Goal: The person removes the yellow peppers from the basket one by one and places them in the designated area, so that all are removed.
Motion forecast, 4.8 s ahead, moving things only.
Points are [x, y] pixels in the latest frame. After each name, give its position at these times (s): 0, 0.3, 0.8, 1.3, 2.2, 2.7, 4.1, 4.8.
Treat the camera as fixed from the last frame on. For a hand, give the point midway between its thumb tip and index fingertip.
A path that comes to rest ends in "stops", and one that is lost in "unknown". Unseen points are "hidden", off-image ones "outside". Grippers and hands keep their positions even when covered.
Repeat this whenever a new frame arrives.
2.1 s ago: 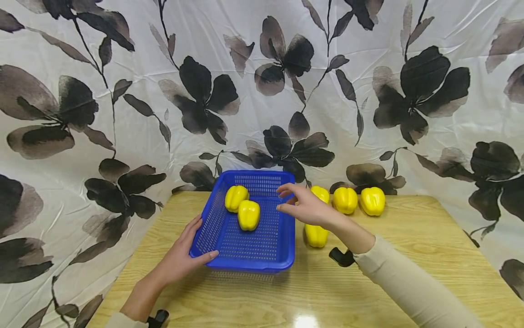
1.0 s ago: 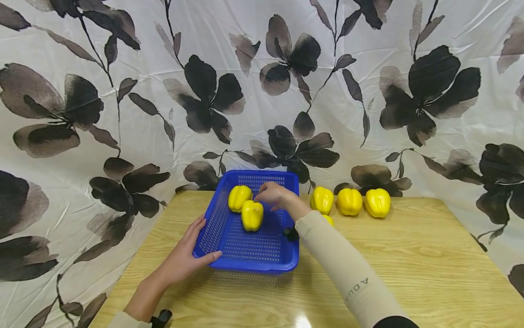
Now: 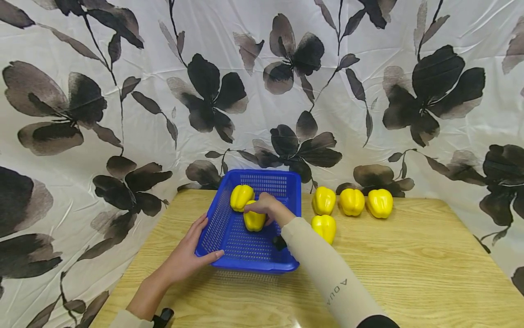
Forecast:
yellow bell pepper: [255, 217] [255, 218] [247, 220] [239, 205] [289, 196] [303, 205] [314, 209] [335, 206]
right hand: [245, 206] [244, 208] [237, 211] [231, 197] [283, 189] [298, 195] [314, 199] [334, 198]

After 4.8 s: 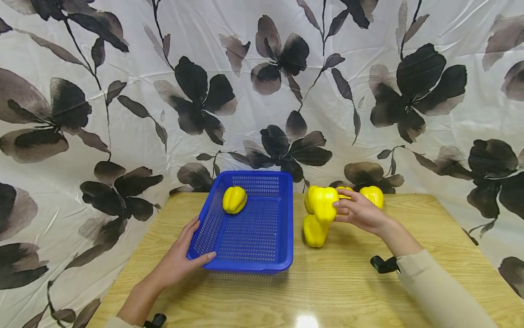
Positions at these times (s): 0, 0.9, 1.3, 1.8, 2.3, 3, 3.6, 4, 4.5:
yellow bell pepper: [325, 205] [345, 216] [348, 222] [348, 225] stops
right hand: [325, 196] [345, 207] [348, 213] [347, 217] [347, 221] [347, 218] [353, 219] [349, 216] [306, 216]

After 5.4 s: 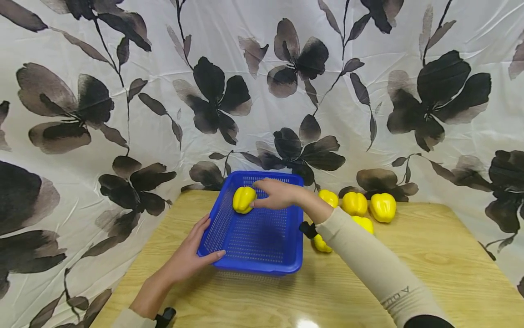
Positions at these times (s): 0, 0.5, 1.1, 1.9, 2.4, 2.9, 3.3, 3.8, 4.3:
yellow bell pepper: [244, 200] [244, 200] [244, 200] [242, 200] [244, 185] [256, 188] [270, 196] [286, 202] [298, 208]
right hand: [245, 194] [240, 187] [244, 192] [238, 193] [239, 179] [251, 181] [264, 188] [282, 194] [293, 196]

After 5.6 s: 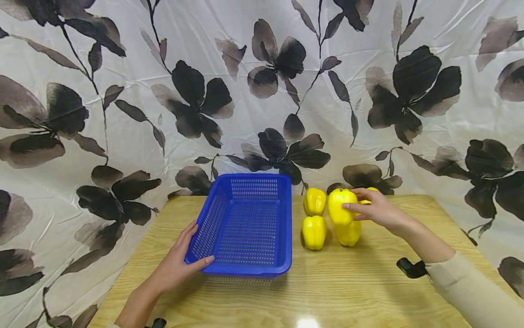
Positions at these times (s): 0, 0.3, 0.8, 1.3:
yellow bell pepper: [342, 207] [361, 209] [376, 216] [379, 230]
right hand: [335, 200] [355, 199] [369, 207] [372, 220]

